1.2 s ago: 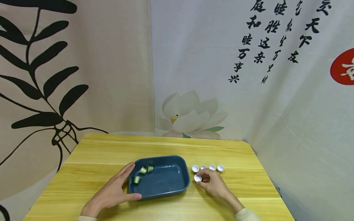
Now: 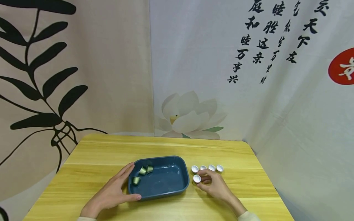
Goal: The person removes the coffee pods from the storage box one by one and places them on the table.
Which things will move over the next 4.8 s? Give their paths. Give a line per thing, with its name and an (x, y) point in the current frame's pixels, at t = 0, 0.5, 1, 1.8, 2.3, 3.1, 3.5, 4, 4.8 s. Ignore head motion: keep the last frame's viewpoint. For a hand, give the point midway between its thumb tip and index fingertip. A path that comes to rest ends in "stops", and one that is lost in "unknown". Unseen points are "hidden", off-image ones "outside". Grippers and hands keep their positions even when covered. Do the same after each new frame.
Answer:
right hand: (194, 180) (196, 180) (198, 176) (189, 168) (179, 166) (166, 168) (160, 168) (152, 168) (147, 170)

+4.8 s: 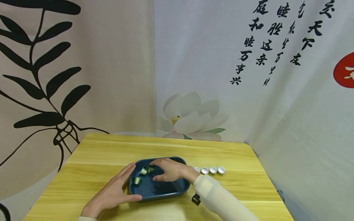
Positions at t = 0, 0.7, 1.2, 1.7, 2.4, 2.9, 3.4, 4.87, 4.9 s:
green coffee pod with white top: (150, 169) (150, 169) (151, 174) (154, 177) (156, 179) (158, 176) (163, 174) (200, 173) (201, 173)
right hand: (148, 171) (145, 173) (145, 175) (148, 179) (149, 181) (152, 176) (158, 176) (195, 175) (195, 175)

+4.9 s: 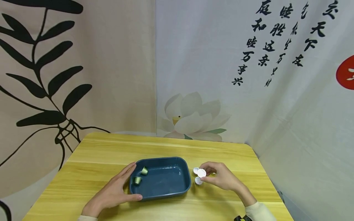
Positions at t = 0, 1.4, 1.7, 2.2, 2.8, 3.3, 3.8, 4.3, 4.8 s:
green coffee pod with white top: (202, 173) (209, 179) stops
right hand: (196, 175) (204, 181) (204, 181) (204, 181) (203, 181) (203, 181) (204, 180) (206, 180) (207, 175)

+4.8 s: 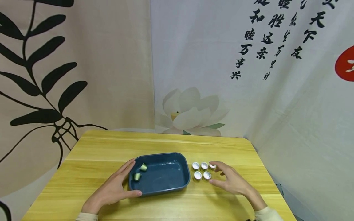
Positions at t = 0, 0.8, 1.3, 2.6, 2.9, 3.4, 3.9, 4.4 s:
right hand: (206, 171) (188, 163) (174, 164) (146, 168) (143, 169) (139, 170) (139, 171) (142, 174)

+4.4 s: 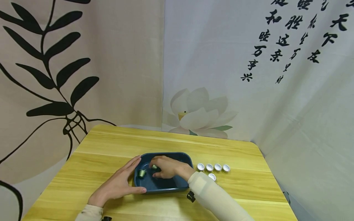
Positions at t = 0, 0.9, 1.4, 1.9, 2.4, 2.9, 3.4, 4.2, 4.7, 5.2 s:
green coffee pod with white top: (154, 166) (158, 169) (158, 170) (159, 170) (160, 169) (165, 168) (170, 168) (179, 168) (186, 169) (198, 169)
right hand: (147, 172) (151, 173) (152, 173) (151, 171) (154, 169) (159, 169) (164, 169) (173, 169) (181, 170) (191, 171)

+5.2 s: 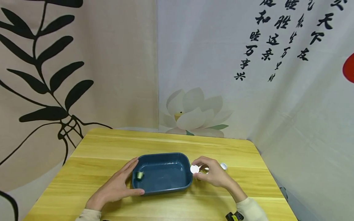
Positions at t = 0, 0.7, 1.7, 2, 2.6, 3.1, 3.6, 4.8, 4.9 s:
green coffee pod with white top: (195, 169) (212, 170) (220, 173) (219, 174) stops
right hand: (189, 171) (206, 171) (214, 173) (214, 174) (213, 176) (213, 176) (213, 176) (217, 173) (216, 171)

